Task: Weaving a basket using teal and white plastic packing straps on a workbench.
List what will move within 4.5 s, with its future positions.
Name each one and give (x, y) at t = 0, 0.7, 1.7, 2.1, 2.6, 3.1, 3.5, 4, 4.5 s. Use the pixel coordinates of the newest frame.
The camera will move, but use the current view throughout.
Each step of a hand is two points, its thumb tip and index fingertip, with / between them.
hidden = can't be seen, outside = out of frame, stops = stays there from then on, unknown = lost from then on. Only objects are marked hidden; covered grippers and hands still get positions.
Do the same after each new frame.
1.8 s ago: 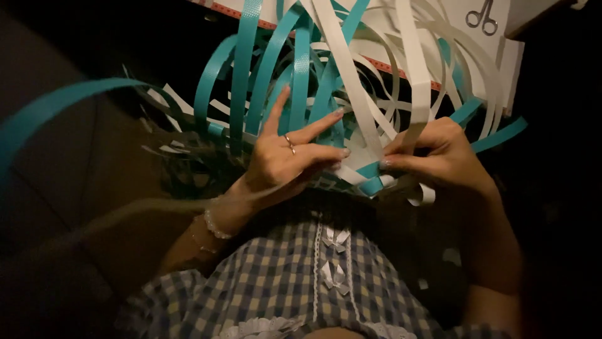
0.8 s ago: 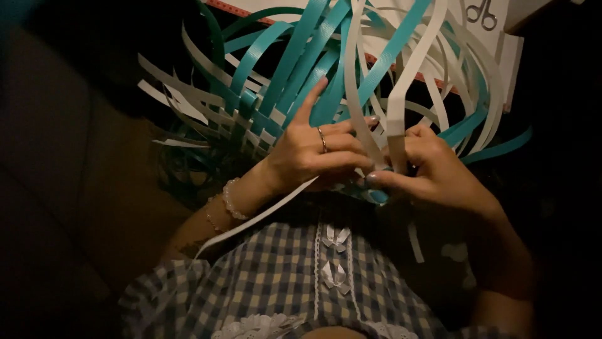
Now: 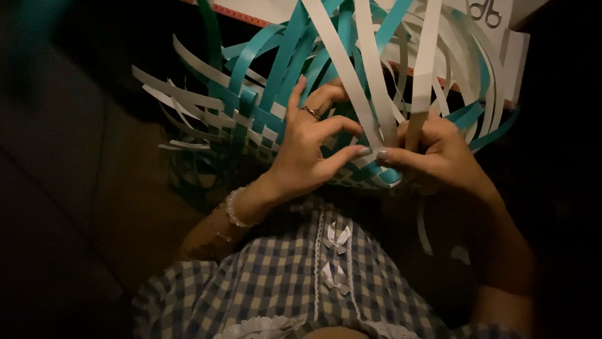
teal and white woven strap basket: (322, 132) (321, 130) (325, 129) (332, 131) (334, 132) (333, 132) (331, 127) stops
left hand: (367, 146)/(358, 135) (357, 138)/(366, 132) (358, 133)/(345, 138) (319, 164)/(333, 152) (354, 143)/(353, 111) (371, 123)/(344, 105) (375, 117)/(328, 51) (393, 135)/(384, 116) (395, 112)/(391, 121)
right hand: (383, 158)/(387, 157) (380, 141)/(387, 140) (377, 148)/(387, 143) (380, 148)/(394, 152) (377, 150)/(390, 149) (367, 155)/(382, 157) (390, 152)/(384, 152) (376, 134)/(396, 151) (372, 142)/(379, 143)

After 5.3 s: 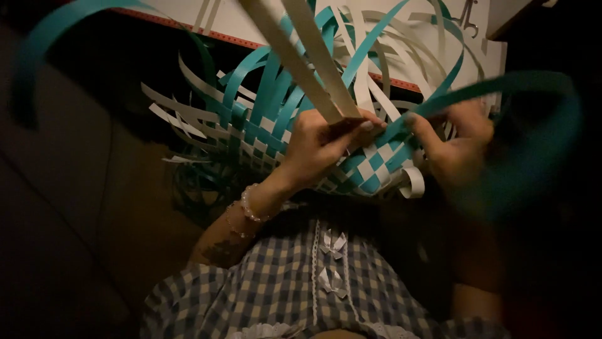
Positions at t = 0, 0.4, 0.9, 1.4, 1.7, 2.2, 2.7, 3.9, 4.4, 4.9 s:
teal and white woven strap basket: (320, 137) (314, 134) (306, 135) (312, 139) (310, 143) (307, 151) (318, 150) (318, 143) (313, 136) (316, 143)
left hand: (367, 128)/(378, 119) (365, 120)/(377, 112) (374, 133)/(364, 115) (352, 139)/(367, 138) (345, 158)/(354, 146) (320, 177)/(333, 168) (361, 162)/(344, 169) (357, 165)/(359, 153) (349, 145)/(350, 140) (348, 153)/(347, 144)
right hand: (410, 116)/(416, 120) (365, 165)/(363, 147) (367, 154)/(367, 143) (385, 157)/(384, 121) (381, 161)/(380, 154) (386, 161)/(393, 157) (380, 159)/(391, 155) (417, 139)/(416, 137) (397, 174)/(400, 166) (410, 203)/(402, 179)

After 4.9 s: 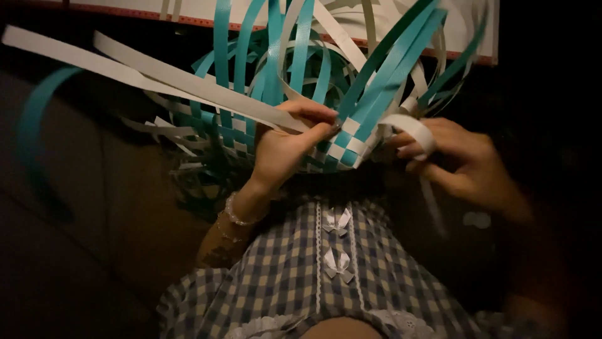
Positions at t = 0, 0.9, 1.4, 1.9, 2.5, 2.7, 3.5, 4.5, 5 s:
teal and white woven strap basket: (301, 118) (296, 125) (300, 110) (304, 135) (307, 121) (310, 130) (302, 130) (303, 134) (298, 132)
left hand: (338, 125)/(336, 115) (343, 138)/(344, 127) (344, 131)/(343, 120) (345, 143)/(346, 131) (344, 134)/(348, 125) (347, 142)/(349, 131) (342, 141)/(351, 133) (346, 149)/(353, 123) (343, 147)/(366, 116)
right hand: (413, 171)/(402, 147) outside/(599, 104) outside (552, 181)/(519, 147) (465, 175)/(453, 172) (444, 183)/(447, 165) (445, 196)/(441, 175) (403, 134)/(411, 115) (394, 126)/(425, 116)

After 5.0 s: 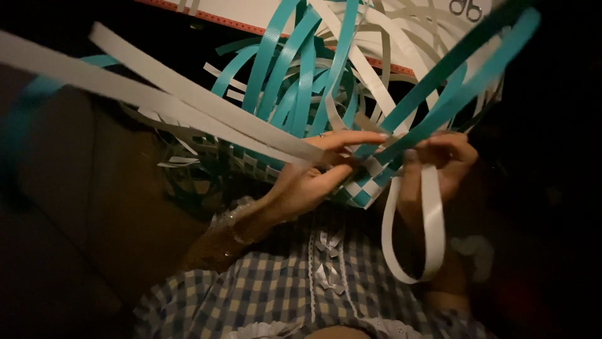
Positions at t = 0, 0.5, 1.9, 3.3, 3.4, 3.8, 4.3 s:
teal and white woven strap basket: (318, 143) (310, 143) (330, 158) (326, 150) (323, 152) (327, 155) (323, 161)
left hand: (359, 161)/(385, 135) (361, 157)/(379, 126) (374, 174)/(390, 130) (365, 166)/(328, 123) (365, 162)/(303, 109) (352, 159)/(280, 94) (359, 167)/(286, 96)

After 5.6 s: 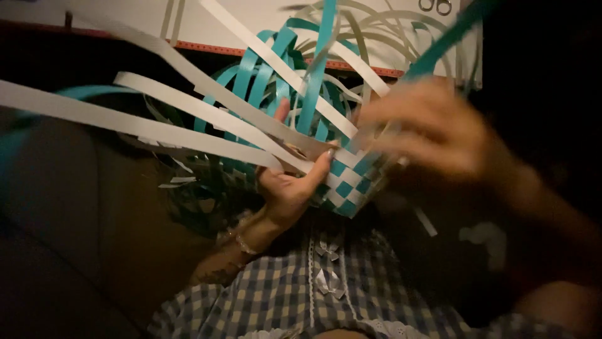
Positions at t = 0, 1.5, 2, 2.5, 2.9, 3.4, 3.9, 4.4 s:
teal and white woven strap basket: (301, 155) (314, 155) (303, 152) (289, 157) (295, 153) (287, 139) (295, 142) (306, 155)
left hand: (330, 155)/(282, 106) (331, 159)/(290, 111) (327, 158)/(302, 112) (315, 164)/(293, 116) (313, 160)/(290, 120) (302, 144)/(291, 106) (317, 147)/(304, 120) (315, 142)/(298, 113)

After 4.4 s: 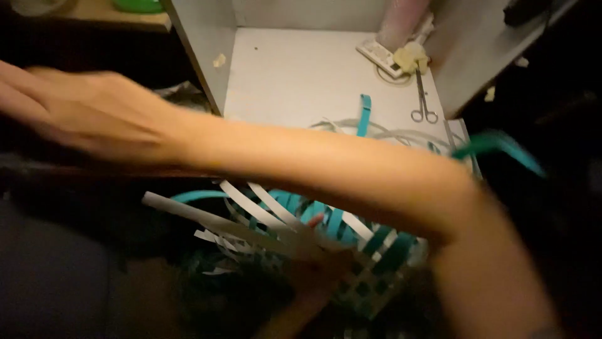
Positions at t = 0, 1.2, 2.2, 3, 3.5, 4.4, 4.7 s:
teal and white woven strap basket: (334, 259) (347, 271) stops
left hand: (342, 245)/(320, 218) (352, 276)/(322, 238) (354, 271)/(320, 231) (353, 266)/(321, 228) stops
right hand: (31, 119)/outside outside outside outside outside outside outside

